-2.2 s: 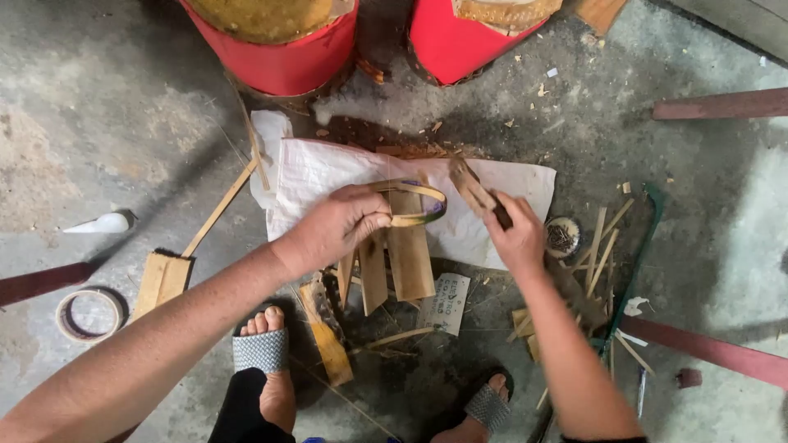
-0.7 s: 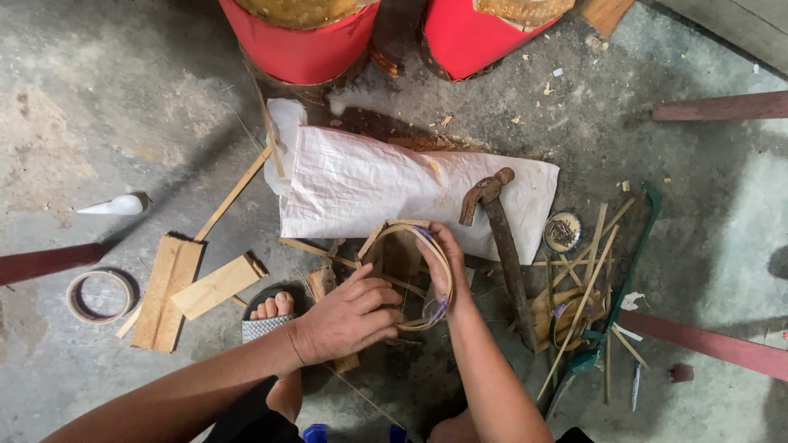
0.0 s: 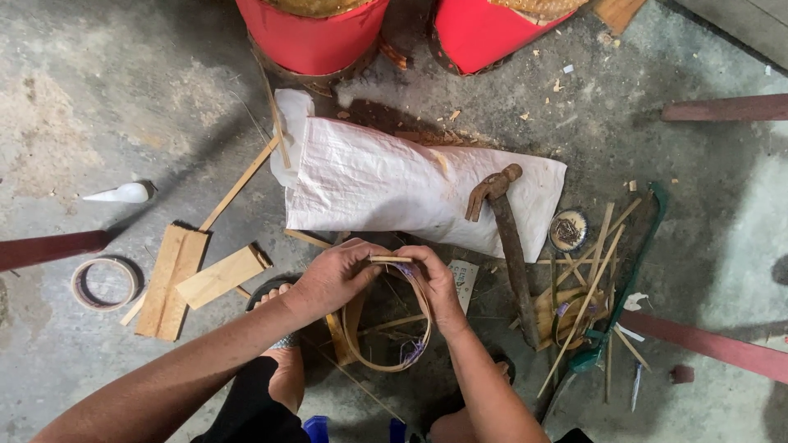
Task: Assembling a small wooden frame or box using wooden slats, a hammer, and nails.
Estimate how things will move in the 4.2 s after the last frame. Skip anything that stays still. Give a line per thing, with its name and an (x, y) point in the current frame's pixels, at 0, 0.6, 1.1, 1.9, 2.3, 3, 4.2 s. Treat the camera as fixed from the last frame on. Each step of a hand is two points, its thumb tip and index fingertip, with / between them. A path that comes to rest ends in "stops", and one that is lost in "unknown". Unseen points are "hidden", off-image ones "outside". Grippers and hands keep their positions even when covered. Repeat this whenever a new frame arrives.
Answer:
wooden slat frame with bamboo hoop: (382, 308) (382, 293) (394, 226) (398, 227) (374, 211) (400, 203) (414, 186)
left hand: (378, 268)/(390, 255) (370, 256)/(371, 259) (339, 199)/(346, 191) (328, 204)/(334, 197) (301, 194)/(306, 188) (331, 206)/(339, 203) (377, 207)/(377, 212)
right hand: (404, 264)/(399, 255) (396, 263)/(398, 230) (497, 259)/(512, 240) (409, 253)/(400, 255) (418, 256)/(409, 252) (482, 202)/(454, 195) (457, 181)/(465, 160)

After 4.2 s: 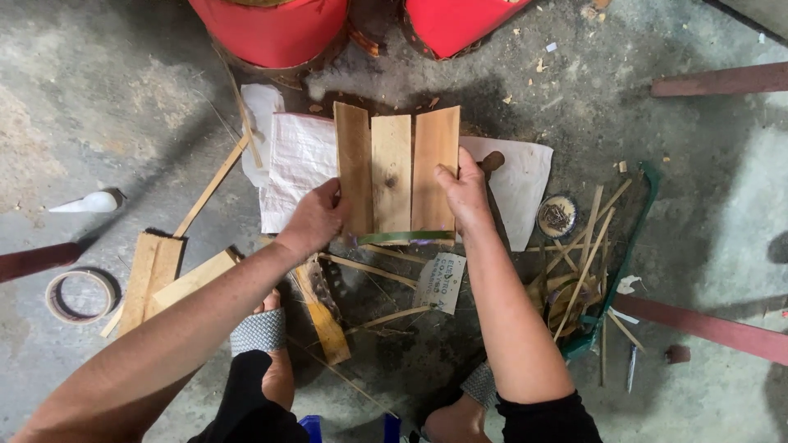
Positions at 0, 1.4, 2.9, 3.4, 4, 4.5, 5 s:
wooden slat frame with bamboo hoop: (394, 176) (396, 168) (406, 150) (392, 142) (401, 141) (377, 144) (401, 142)
rusty claw hammer: (499, 228) (499, 228) (509, 232) (512, 289) (460, 270) (484, 187) (485, 218)
left hand: (356, 199)/(357, 204) (374, 188)/(369, 192) (380, 180)/(375, 174) (384, 174)/(379, 166) (391, 181)/(384, 171) (379, 175)/(366, 158) (376, 177)/(340, 122)
right hand: (438, 168)/(445, 147) (431, 163)/(437, 140) (480, 218)/(495, 194) (483, 258)/(494, 241) (433, 244)/(441, 223) (416, 160)/(419, 126) (441, 204)/(454, 177)

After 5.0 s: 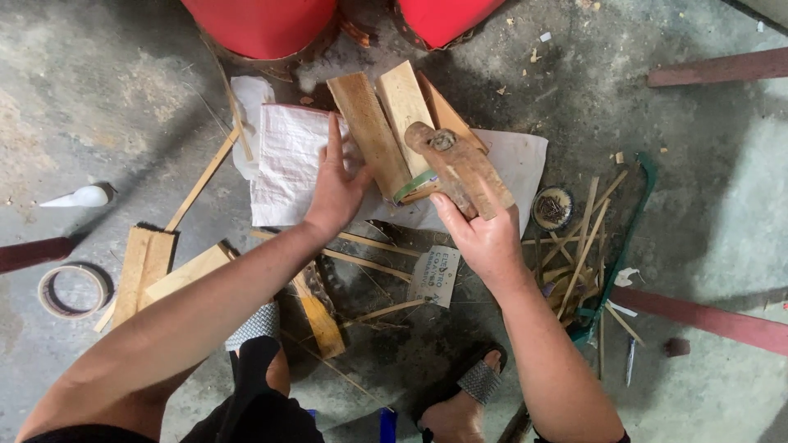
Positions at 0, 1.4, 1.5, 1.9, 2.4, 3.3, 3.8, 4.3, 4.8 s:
rusty claw hammer: (474, 215) (467, 293) (462, 296) (446, 280) (441, 273) (424, 272) (423, 267) (426, 263) (491, 287)
left hand: (371, 169)/(333, 112) (391, 208)/(392, 191) (388, 208)/(391, 188) (381, 219)/(388, 203) (379, 217)/(389, 202) (381, 216)/(389, 201) (380, 215)/(389, 200) (380, 214)/(380, 198) (379, 176)/(378, 159)
right hand: (436, 197)/(449, 169) (437, 257)/(446, 237) (438, 255)/(451, 233) (412, 241)/(428, 212) (412, 238)/(425, 213) (410, 244)/(423, 217) (409, 246)/(419, 214) (414, 245)/(425, 214) (472, 267)/(482, 237)

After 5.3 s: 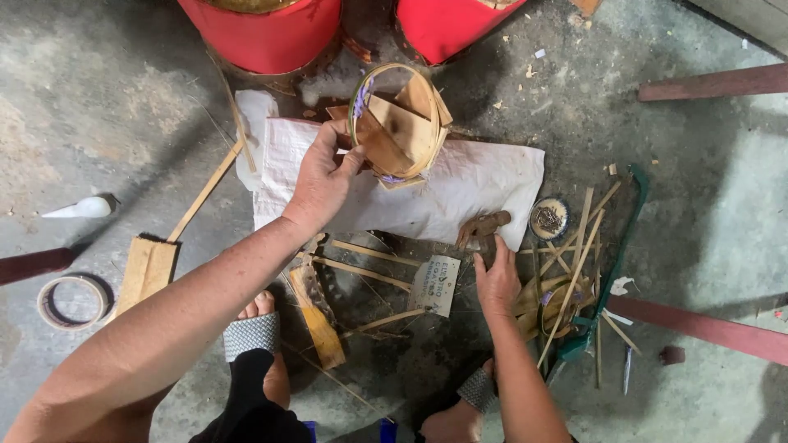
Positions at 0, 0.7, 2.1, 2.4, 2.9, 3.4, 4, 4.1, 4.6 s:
wooden slat frame with bamboo hoop: (396, 127) (386, 130) (326, 325) (334, 316) (354, 287) (370, 251) (385, 209) stops
left hand: (361, 147)/(363, 131) (366, 176)/(368, 158) (294, 335)/(326, 241) (305, 298)/(337, 241) (312, 272)/(331, 238) (321, 234)/(336, 225) (365, 205)/(355, 192) (384, 218)/(364, 196) (386, 232)/(363, 194)
right hand: (476, 258)/(498, 237) (407, 169)/(408, 160) (394, 286)/(391, 287) (399, 274)/(399, 277) (418, 248)/(413, 248) (412, 201)/(408, 202) (426, 192)/(434, 170) (426, 192)/(440, 173) (419, 178)/(424, 158)

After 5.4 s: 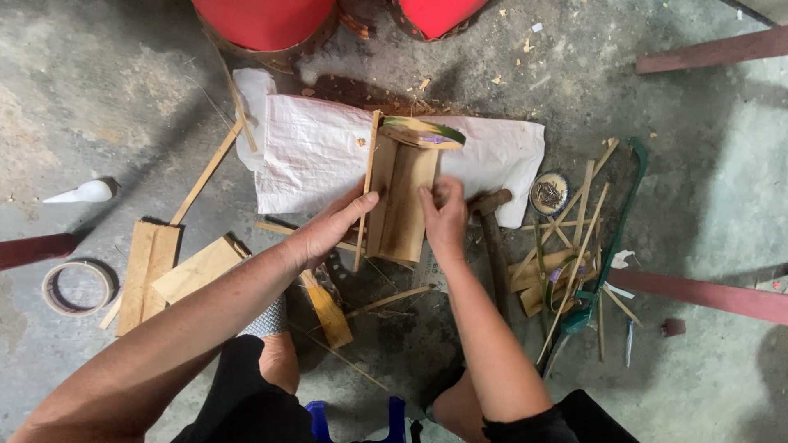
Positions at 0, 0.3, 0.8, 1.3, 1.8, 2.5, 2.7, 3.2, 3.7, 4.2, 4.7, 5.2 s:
wooden slat frame with bamboo hoop: (398, 187) (396, 183) (398, 173) (395, 168) (386, 163) (443, 170) (471, 180) (472, 174) (470, 173) (468, 173) stops
rusty claw hammer: (495, 252) (495, 252) (495, 252) (495, 252) (495, 252) (495, 252) (495, 252) (495, 252) (630, 294) (535, 261) (517, 254) (502, 247)
left hand: (376, 191)/(366, 182) (390, 174)/(370, 165) (362, 225)/(337, 152) (352, 245)/(335, 160) (326, 199)/(333, 155) (435, 174)/(452, 154) (447, 166)/(450, 152) (449, 145)/(456, 135) (450, 149)/(457, 137) (457, 145)/(461, 137) (448, 146)/(453, 140) (446, 147)/(453, 140)
right hand: (418, 187)/(436, 180) (414, 198)/(410, 205) (406, 188)/(406, 193) (407, 184)/(407, 189) (399, 196)/(397, 202) (410, 200)/(394, 212) (427, 216)/(415, 223) (490, 254)/(504, 235) (493, 251)/(504, 234) (452, 235)/(461, 205) stops

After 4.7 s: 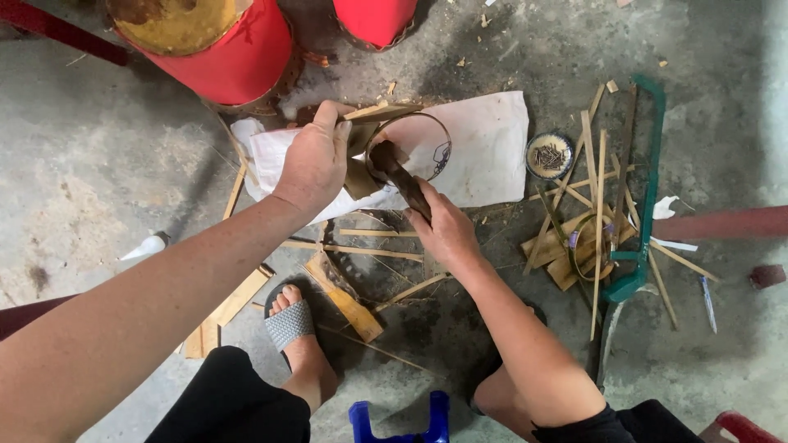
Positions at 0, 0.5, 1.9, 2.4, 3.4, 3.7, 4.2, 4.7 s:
wooden slat frame with bamboo hoop: (374, 145) (374, 147) (333, 196) (341, 195) (366, 187) stops
rusty claw hammer: (424, 209) (428, 208) (515, 225) stops
left hand: (343, 123)/(354, 117) (342, 124)/(354, 117) (303, 241)/(298, 218) (312, 248)/(306, 219) (338, 252)/(318, 203) (348, 257)/(322, 206) (355, 251)/(326, 198) (354, 249)/(328, 196)
right hand: (409, 210)/(418, 179) (408, 208)/(421, 177) (435, 211)/(448, 196) (374, 225)/(372, 221) (406, 201)/(401, 198) (408, 201)/(405, 195) (410, 198)/(405, 193) (412, 197)/(410, 190)

